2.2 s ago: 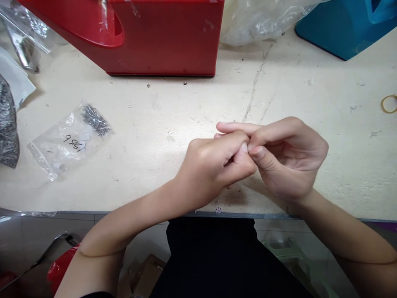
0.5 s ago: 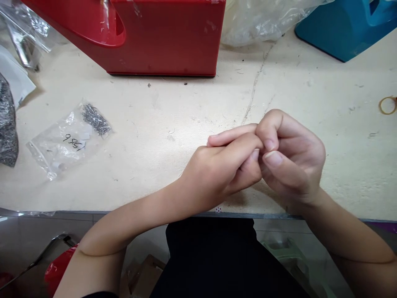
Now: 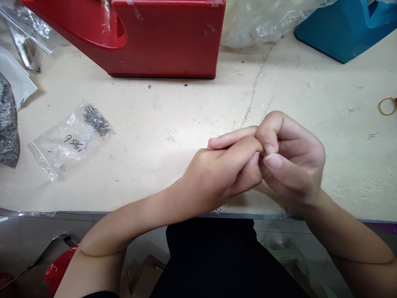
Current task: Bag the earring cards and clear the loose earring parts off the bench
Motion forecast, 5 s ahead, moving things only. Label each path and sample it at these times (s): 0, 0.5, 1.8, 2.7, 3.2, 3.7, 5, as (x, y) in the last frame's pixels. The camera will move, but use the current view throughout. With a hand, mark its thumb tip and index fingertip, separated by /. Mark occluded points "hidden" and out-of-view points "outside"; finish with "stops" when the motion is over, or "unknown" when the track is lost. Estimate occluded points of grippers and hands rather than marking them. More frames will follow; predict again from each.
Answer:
left hand: (248, 149)/(254, 171) (254, 152)/(255, 170) (254, 153)/(263, 168) (258, 154)/(261, 170) (263, 153)/(266, 165) (262, 157)/(259, 173) (274, 160)/(256, 183)
right hand: (260, 152)/(271, 160) (261, 152)/(272, 155) (274, 151)/(273, 155) (272, 152)/(272, 155) (270, 146)/(275, 156) (275, 152)/(282, 164) (270, 150)/(274, 151)

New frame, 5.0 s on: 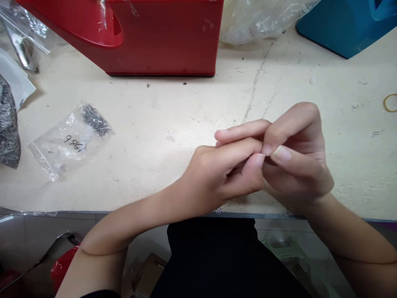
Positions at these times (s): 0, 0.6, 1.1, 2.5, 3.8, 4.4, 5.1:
left hand: (275, 159)/(256, 182) (291, 165)/(250, 187) (302, 159)/(247, 185) (273, 170)/(278, 176) unknown
right hand: (270, 149)/(274, 151) (266, 149)/(265, 149) (270, 148)/(279, 151) (305, 131)/(292, 156) (303, 146)/(291, 145) (292, 142)/(288, 142) (300, 145)/(290, 145)

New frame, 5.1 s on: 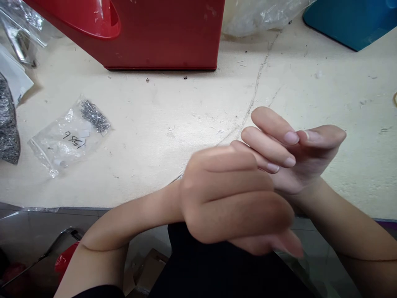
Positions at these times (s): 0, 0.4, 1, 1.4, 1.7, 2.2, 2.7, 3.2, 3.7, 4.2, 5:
right hand: (309, 140)/(296, 141) (341, 116)/(312, 120) (336, 138)/(311, 141) (288, 153)/(310, 141) (284, 153)/(304, 141) (271, 155)/(297, 152) (275, 157)/(302, 150) (275, 154)/(303, 146) (275, 155)/(301, 147) (269, 154)/(301, 152) (245, 152)/(262, 149)

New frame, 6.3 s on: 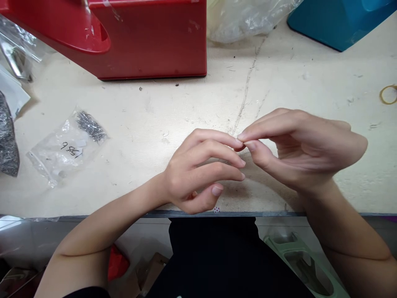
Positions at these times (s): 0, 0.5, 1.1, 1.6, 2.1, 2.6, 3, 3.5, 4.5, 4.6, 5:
left hand: (229, 190)/(241, 178) (235, 195)/(235, 181) (242, 200)/(250, 169) (241, 203)/(248, 184) (243, 214)/(250, 199) (243, 221)/(252, 205) (240, 221)/(253, 201) (235, 218)/(250, 197) (240, 238)/(251, 208) (244, 229)/(247, 206) (241, 209)/(238, 204)
right hand: (243, 140)/(237, 153) (236, 154)/(248, 150) (247, 147)/(264, 142) (249, 148)/(267, 144) (247, 147)/(267, 144) (253, 149)/(268, 150) (258, 154)/(269, 152) (255, 155)/(267, 151) (240, 151)/(242, 142) (234, 163)/(237, 149) (236, 164)/(245, 159)

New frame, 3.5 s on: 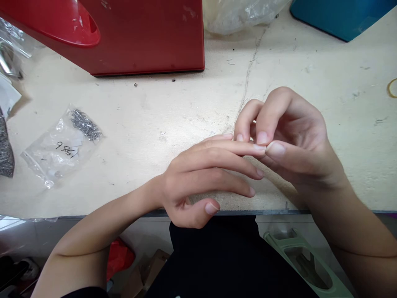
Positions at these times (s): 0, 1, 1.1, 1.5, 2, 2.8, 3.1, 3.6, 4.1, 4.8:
left hand: (234, 222)/(250, 197) (239, 241)/(251, 208) (244, 231)/(247, 206) (240, 210)/(237, 204) (240, 213)/(240, 204) (243, 241)/(249, 212) (242, 207)/(251, 197) (243, 212)/(257, 192) (241, 206)/(253, 194) (227, 156)/(239, 145)
right hand: (255, 153)/(268, 150) (239, 149)/(241, 139) (233, 162)/(236, 147) (235, 163)/(245, 158) (236, 173)/(249, 159) (231, 172)/(226, 148) (247, 177)/(242, 163) (262, 175)/(260, 168) (266, 176)/(267, 173) (293, 70)/(311, 84)

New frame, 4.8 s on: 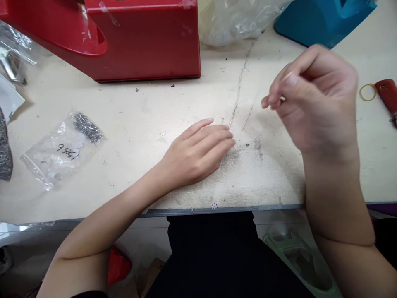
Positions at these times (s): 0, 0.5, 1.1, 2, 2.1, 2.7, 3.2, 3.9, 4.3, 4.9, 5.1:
left hand: (223, 154)/(234, 144) (226, 160)/(240, 140) (220, 160)/(229, 145) (215, 146)/(219, 154) (210, 141)/(215, 149) (167, 86)/(168, 90) (154, 78)/(151, 84) (157, 82)/(159, 87) (169, 87)/(176, 93) (165, 95)/(166, 95) (169, 94)/(168, 94)
right hand: (275, 78)/(290, 89) (272, 81)/(269, 81) (261, 90)/(252, 94) (252, 86)/(248, 89) (247, 86)/(247, 81) (248, 92)/(245, 95) (263, 93)/(254, 97) (263, 96)/(254, 102) (261, 100)/(251, 106) (285, 83)/(273, 90) (286, 82)/(276, 90)

